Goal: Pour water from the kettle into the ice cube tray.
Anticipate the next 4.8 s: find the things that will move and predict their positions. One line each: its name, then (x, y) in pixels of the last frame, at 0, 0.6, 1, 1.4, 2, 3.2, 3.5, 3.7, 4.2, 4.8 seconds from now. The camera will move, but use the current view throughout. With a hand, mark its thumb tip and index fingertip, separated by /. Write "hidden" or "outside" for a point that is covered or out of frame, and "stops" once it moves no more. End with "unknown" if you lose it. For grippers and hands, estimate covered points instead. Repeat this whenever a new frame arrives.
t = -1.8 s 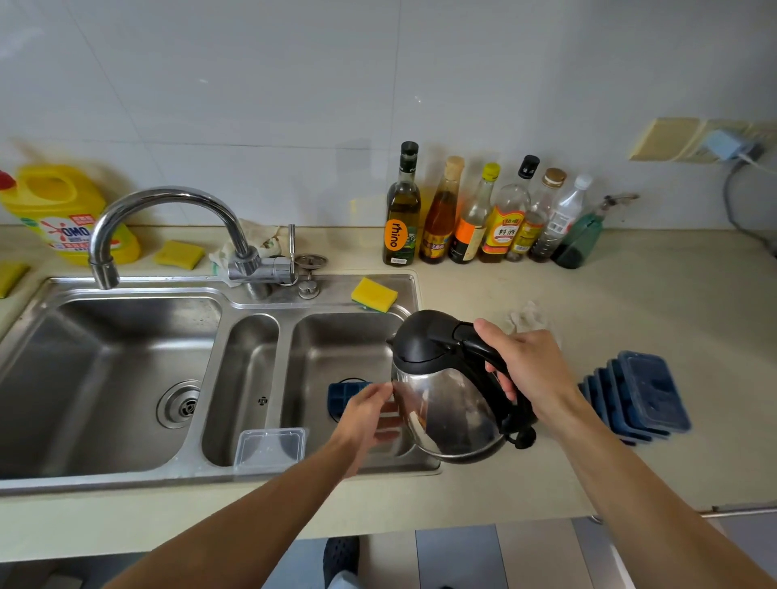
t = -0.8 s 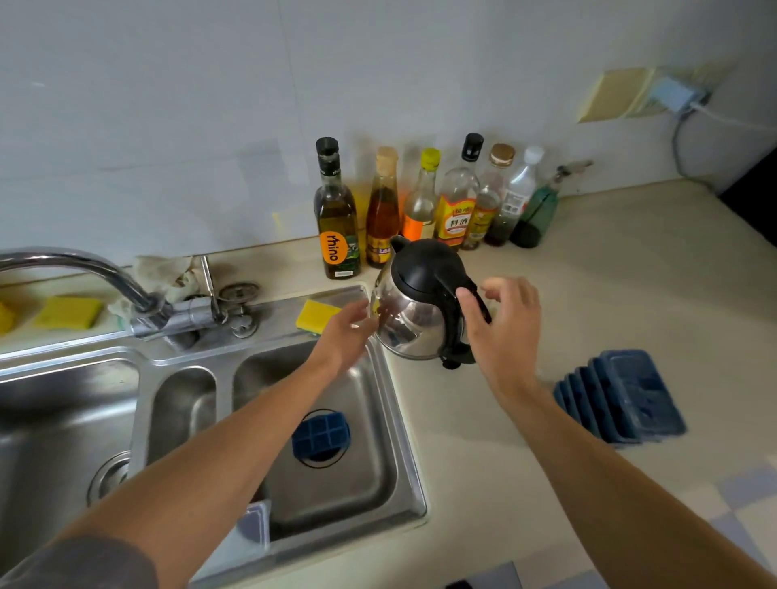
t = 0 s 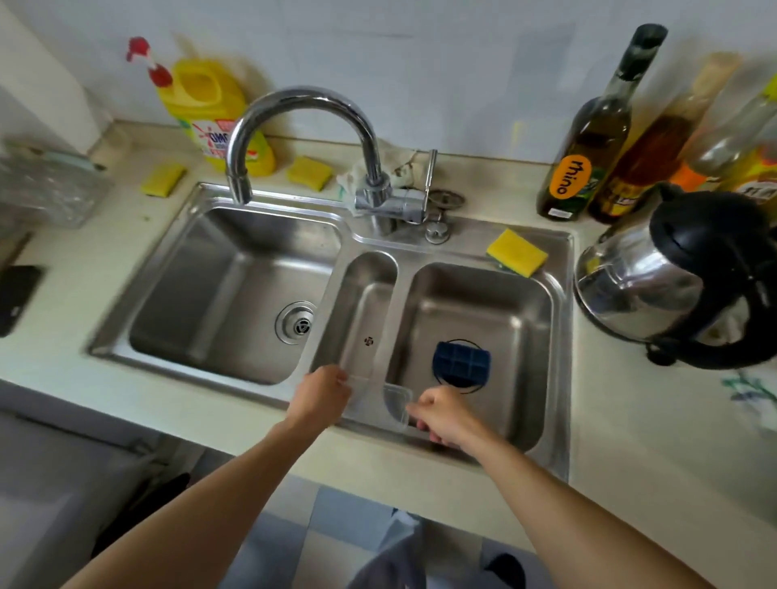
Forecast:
clear plastic tray lid: (378, 403) (466, 362) (461, 360) (460, 361) (481, 350) (500, 274) (504, 288) (501, 286) (494, 264) (645, 345)
blue ice cube tray: (461, 364) (461, 364) (461, 361) (460, 362) (480, 357) (499, 280) (503, 293) (499, 292) (493, 268) (644, 349)
left hand: (342, 386)/(346, 388) (441, 360)/(444, 349) (439, 359)/(442, 347) (435, 354)/(439, 350) (466, 301)/(457, 325) (489, 239)/(486, 277) (508, 249)/(498, 288) (506, 248)/(494, 280) (503, 244)/(499, 227) (661, 299)/(647, 293)
right hand: (409, 405)/(415, 420) (487, 368)/(489, 365) (484, 369)/(486, 362) (486, 371)/(481, 376) (507, 346)/(511, 367) (530, 226)/(509, 287) (540, 206)/(525, 273) (535, 204)/(520, 270) (503, 282)/(507, 265) (654, 363)/(644, 335)

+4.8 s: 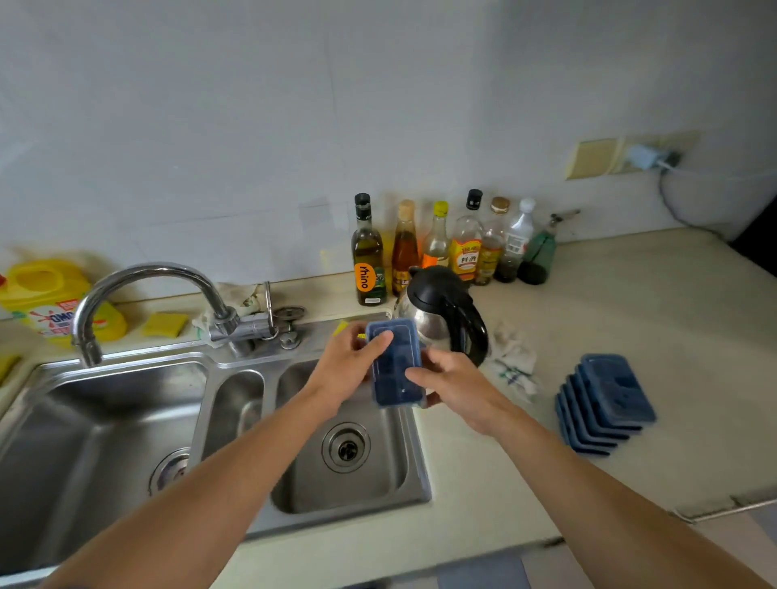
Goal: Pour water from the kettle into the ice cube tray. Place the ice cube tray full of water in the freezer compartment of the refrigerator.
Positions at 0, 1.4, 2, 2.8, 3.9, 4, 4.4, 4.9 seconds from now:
clear plastic tray lid: (395, 361) (614, 377) (725, 365) outside outside stops
blue ice cube tray: (395, 363) (610, 381) (718, 369) outside outside stops
blue ice cube tray: (617, 389) (602, 423) (704, 411) outside outside stops
blue ice cube tray: (596, 402) (603, 432) (707, 421) outside outside stops
blue ice cube tray: (584, 412) (597, 441) (699, 430) outside outside stops
blue ice cube tray: (573, 420) (592, 448) (690, 439) outside outside stops
blue ice cube tray: (563, 426) (587, 455) (681, 446) outside outside stops
left hand: (388, 331)/(386, 331) (580, 365)/(568, 393) (676, 357)/(695, 390) outside outside outside outside outside
right hand: (406, 369)/(399, 356) (634, 379)/(595, 403) (752, 368)/(691, 388) outside outside outside outside outside

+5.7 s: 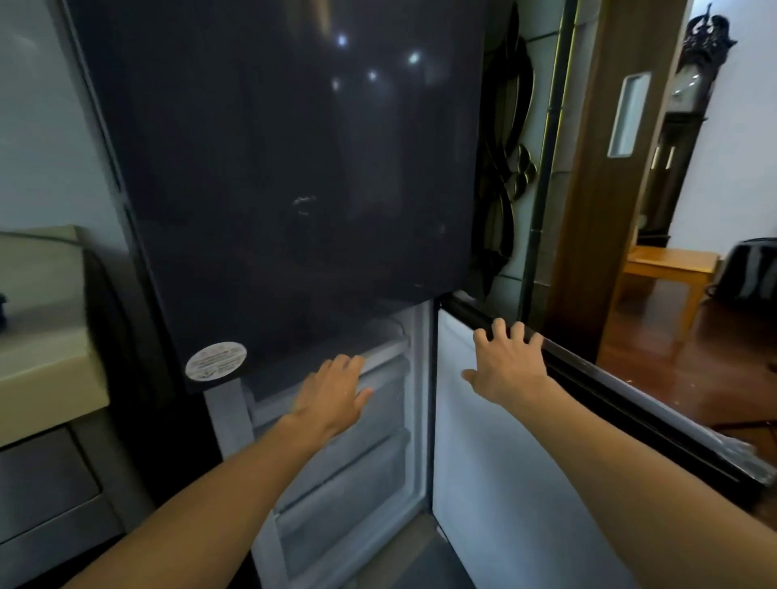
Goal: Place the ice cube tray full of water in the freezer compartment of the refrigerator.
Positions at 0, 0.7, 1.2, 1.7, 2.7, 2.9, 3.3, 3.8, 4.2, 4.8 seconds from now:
clear plastic tray lid: outside outside outside outside outside outside (178, 214) (396, 365) hidden hidden
blue ice cube tray: outside outside outside outside outside outside (168, 232) (396, 375) (397, 361) (373, 352)
blue ice cube tray: outside outside outside outside outside outside outside (321, 389) (350, 371) (346, 355)
dark freezer door with white lining: (571, 474) (582, 468) (519, 406) stops
shallow white freezer drawer: (334, 376) (343, 383) (352, 397) stops
left hand: (370, 386)/(360, 362) (365, 411)/(363, 396) (342, 413)/(346, 384) outside outside outside (23, 228)/(3, 193) (337, 400)/(322, 380) (364, 376)/(346, 373) (362, 363)/(348, 361)
right hand: (461, 367)/(482, 327) (484, 361)/(505, 315) (368, 337)/(381, 308) outside outside outside (188, 248)/(170, 222) (403, 386)/(394, 370) (403, 372)/(395, 366) (382, 367)/(378, 357)

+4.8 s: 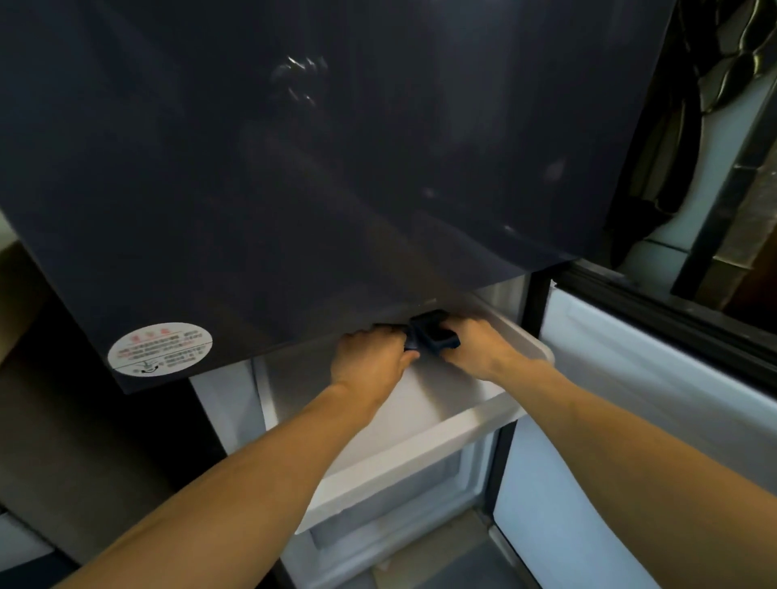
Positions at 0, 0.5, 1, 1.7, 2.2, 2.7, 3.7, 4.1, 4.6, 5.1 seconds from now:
blue ice cube tray: outside outside outside outside outside outside (357, 342) (422, 382) (389, 364) (377, 356)
blue ice cube tray: outside outside outside outside outside outside (105, 369) (321, 428) (339, 375) (334, 366)
left hand: (414, 348)/(397, 341) (400, 353)/(409, 348) (411, 373)/(412, 335) outside outside outside outside (305, 489)/(310, 435) (343, 387)/(334, 374) (335, 382)/(329, 368)
right hand: (443, 354)/(440, 338) (456, 346)/(451, 336) (458, 352)/(451, 349) outside/(39, 372) outside outside (273, 423)/(297, 396) (397, 435)/(407, 404) (376, 382)/(384, 365) (367, 386)/(369, 352)

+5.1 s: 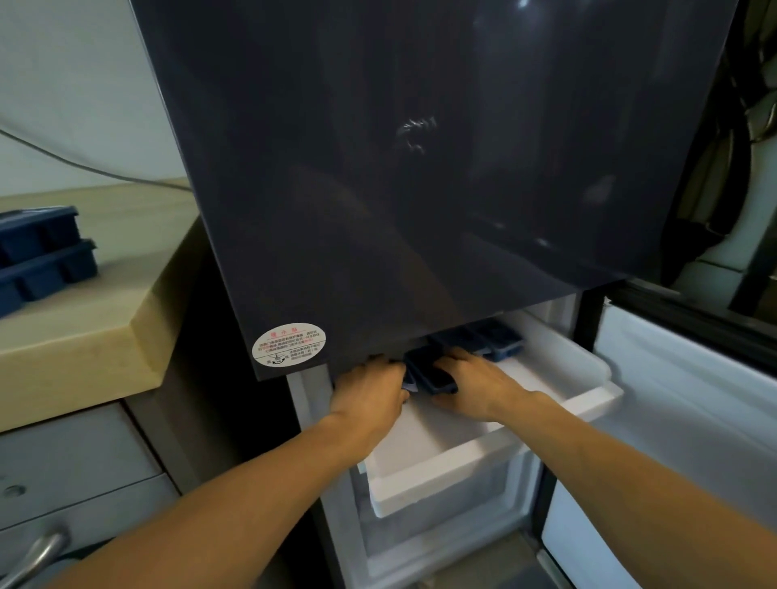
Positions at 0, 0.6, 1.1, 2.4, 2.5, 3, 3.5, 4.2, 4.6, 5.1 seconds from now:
blue ice cube tray: (430, 369) (428, 358) (423, 352) stops
blue ice cube tray: (34, 233) (34, 233) (34, 233) (34, 233) (20, 247) (86, 205) (175, 243) (522, 395) (528, 375) (537, 369)
blue ice cube tray: (44, 276) (44, 276) (44, 276) (44, 276) (44, 276) (44, 276) (63, 266) (420, 425) (474, 388) (511, 383)
left hand: (404, 387)/(397, 374) (393, 398)/(399, 376) (393, 391)/(398, 362) outside outside outside outside/(14, 278) (426, 466)/(419, 406) (490, 410)/(475, 387) (520, 407)/(508, 394)
right hand: (430, 393)/(429, 363) (447, 386)/(442, 381) (487, 365)/(477, 366) outside outside outside (31, 262)/(89, 238) (533, 405)/(530, 393) (532, 382)/(531, 371) (539, 393)/(540, 373)

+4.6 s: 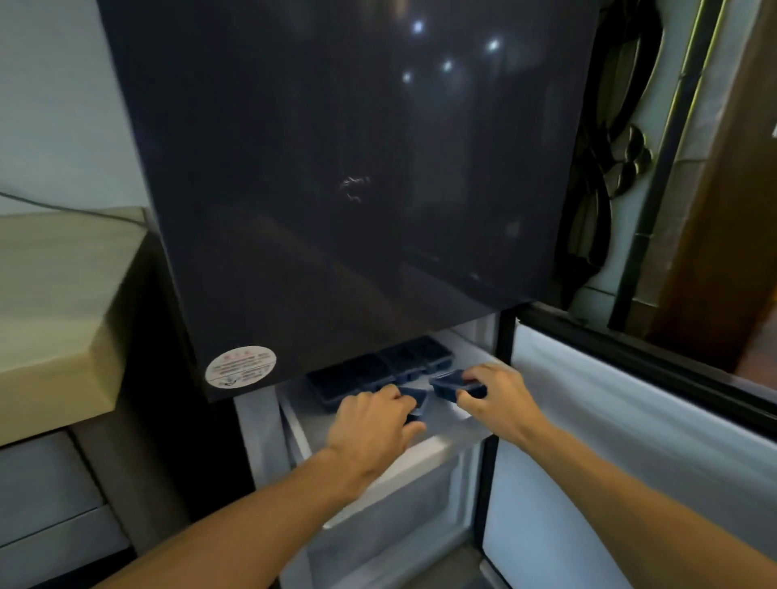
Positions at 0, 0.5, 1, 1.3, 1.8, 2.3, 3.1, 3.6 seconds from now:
blue ice cube tray: (456, 386) (465, 381) (468, 380) (421, 353) (421, 353) (421, 353) hidden hidden
blue ice cube tray: (410, 401) (443, 395) (443, 392) (394, 361) (394, 361) (394, 361) hidden hidden
dark freezer door with white lining: (631, 455) (631, 455) (631, 455) (631, 455) (631, 455) (697, 537) (535, 518) (412, 492)
shallow white freezer drawer: (388, 419) (388, 419) (388, 419) (393, 412) (374, 385) (368, 381) (368, 381) hidden
left hand: (424, 418)/(412, 400) (451, 415)/(442, 405) (443, 413)/(446, 428) (434, 441)/(437, 420) (354, 483)/(359, 430) (355, 464)/(358, 420) (154, 413)/(143, 358) (123, 418)/(76, 335)
right hand: (459, 392)/(459, 383) (467, 402)/(468, 385) (480, 387)/(484, 392) (448, 442)/(461, 416) (421, 413)/(438, 369) (626, 384)/(675, 347) (474, 413)/(522, 375) (318, 462)/(348, 384)

